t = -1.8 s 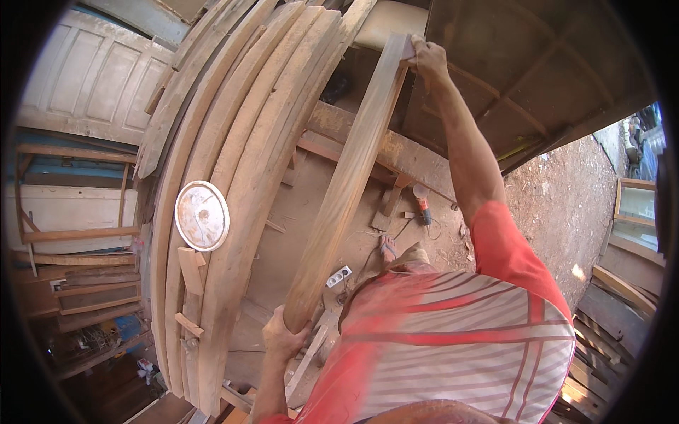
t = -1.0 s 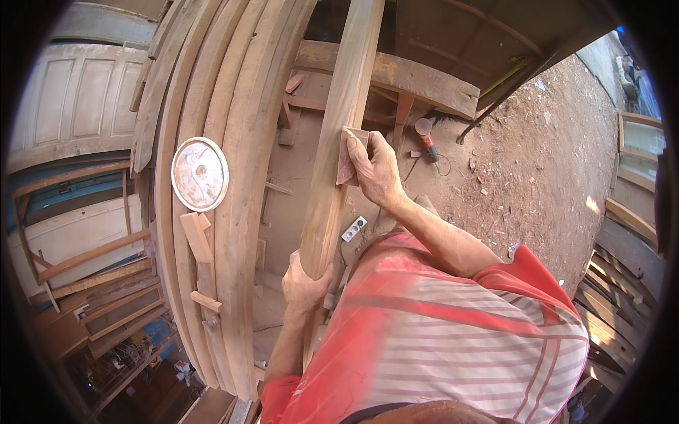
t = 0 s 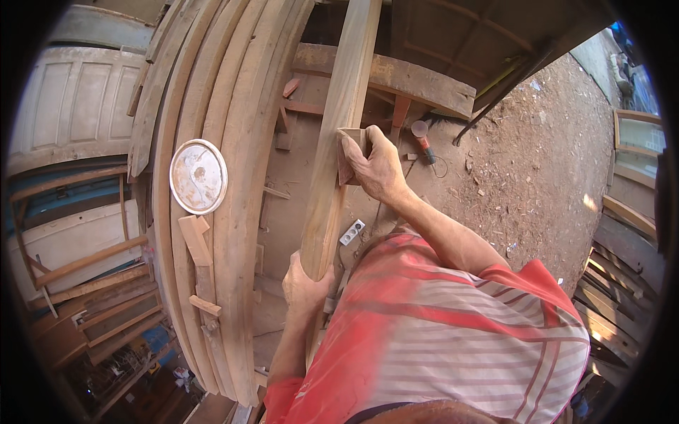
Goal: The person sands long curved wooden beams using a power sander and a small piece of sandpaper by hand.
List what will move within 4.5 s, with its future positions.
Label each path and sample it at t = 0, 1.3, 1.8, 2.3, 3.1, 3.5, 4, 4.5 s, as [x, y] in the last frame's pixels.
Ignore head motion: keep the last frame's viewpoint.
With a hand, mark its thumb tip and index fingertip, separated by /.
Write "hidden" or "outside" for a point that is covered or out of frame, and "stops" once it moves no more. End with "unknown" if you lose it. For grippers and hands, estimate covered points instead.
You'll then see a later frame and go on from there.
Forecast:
small piece of sandpaper: [349, 154] outside [369, 74] [342, 183] [333, 318] [340, 299] [314, 341] [319, 329]
left hand: [330, 266]/[304, 250] [329, 267]/[304, 252] [331, 268]/[304, 251] [311, 345]/[270, 330] [313, 359]/[289, 351] [308, 356]/[281, 345] [311, 358]/[285, 340] [312, 358]/[289, 342]
right hand: [346, 126]/[359, 128] outside [361, 82]/[369, 75] [338, 191]/[349, 183] [329, 321]/[336, 308] [338, 292]/[338, 288] [313, 339]/[316, 329] [318, 326]/[326, 324]

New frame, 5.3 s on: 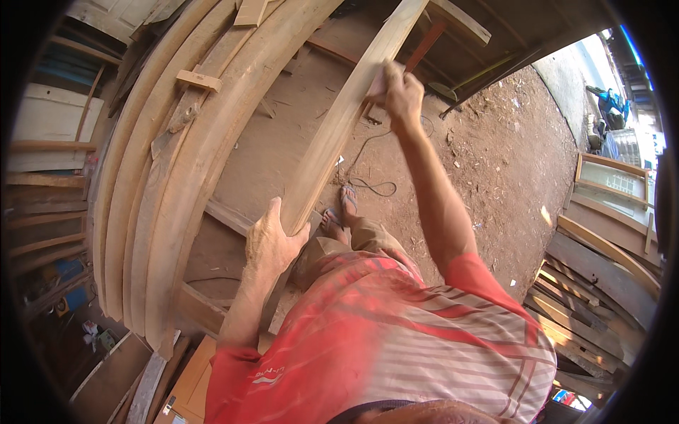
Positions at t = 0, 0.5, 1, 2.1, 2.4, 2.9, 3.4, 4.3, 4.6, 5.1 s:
small piece of sandpaper: [378, 85] [381, 71] [352, 123] [394, 49] [394, 52] [380, 68] [337, 161] [298, 150] [308, 127] [286, 166]
left hand: [306, 225]/[276, 196] [300, 233]/[271, 208] [296, 228]/[273, 201] [376, 24]/[366, 29] [378, 22]/[373, 30] [282, 105]/[277, 113] [268, 320]/[236, 290] [232, 281]/[209, 246] [235, 275]/[211, 243] [233, 272]/[208, 241]
right hand: [389, 62]/[383, 76] [390, 51]/[386, 65] [361, 98]/[358, 120] [402, 34]/[398, 49] [404, 35]/[401, 52] [391, 48]/[389, 64] [343, 136]/[348, 150] [315, 117]/[319, 131] [318, 105]/[323, 115] [296, 145]/[294, 157]

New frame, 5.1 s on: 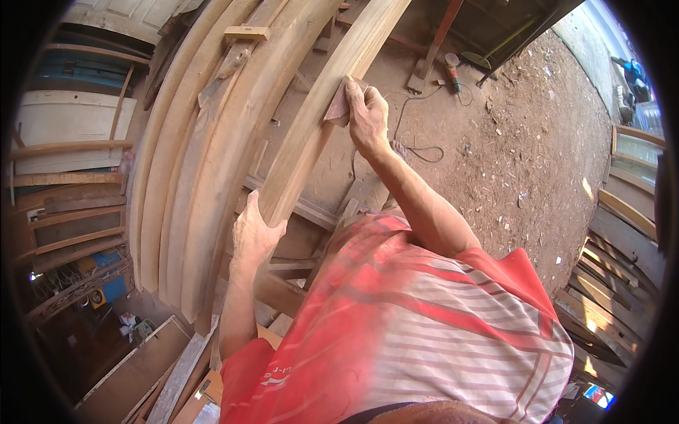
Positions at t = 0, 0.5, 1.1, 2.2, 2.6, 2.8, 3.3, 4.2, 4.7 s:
small piece of sandpaper: [339, 104] [377, 38] [407, 3] [353, 67] [337, 93] [348, 75] [338, 106] hidden hidden
left hand: [283, 222]/[256, 190] [285, 220]/[258, 188] [284, 222]/[259, 194] [283, 218]/[258, 199] [283, 206]/[252, 191] [289, 206]/[258, 197] [285, 214]/[249, 238] [270, 240]/[252, 232] [269, 234]/[249, 221]
right hand: [350, 80]/[347, 96] [381, 25]/[376, 34] outside/[407, 1] [368, 69]/[351, 58] [354, 87]/[338, 79] [365, 73]/[351, 65] [348, 104]/[334, 98] [242, 305]/[233, 296] [234, 315]/[224, 311]

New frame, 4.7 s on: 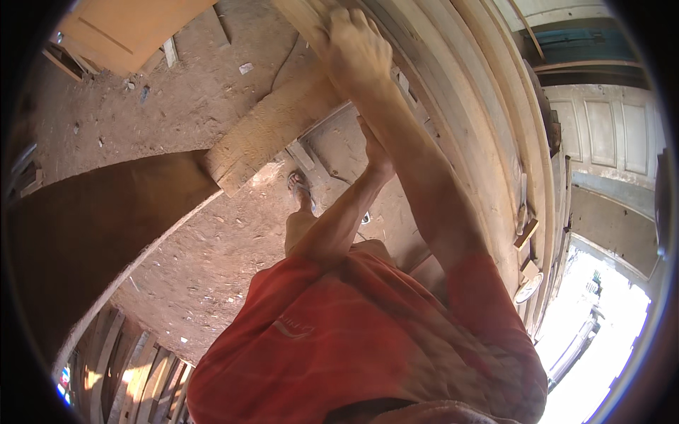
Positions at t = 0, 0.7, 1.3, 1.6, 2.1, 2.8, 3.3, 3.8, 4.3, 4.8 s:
small piece of sandpaper: hidden hidden [377, 107] [373, 95] [378, 111] [423, 186] [443, 228] [435, 225] hidden hidden
left hand: [368, 118]/[390, 103] [359, 121]/[383, 105] [359, 120]/[385, 104] [359, 121]/[385, 105] [357, 121]/[384, 103] [359, 124]/[388, 107] [358, 120]/[380, 100] [343, 110]/[377, 97] [372, 119]/[381, 104] [367, 121]/[379, 108]
right hand: [321, 33]/[335, 22] [332, 67]/[350, 58] [356, 101]/[374, 92] [360, 102]/[377, 97] [363, 110]/[380, 101] [311, 19]/[327, 11] [439, 230]/[447, 222] [430, 227]/[440, 220] [347, 86]/[367, 68] [347, 93]/[367, 81]

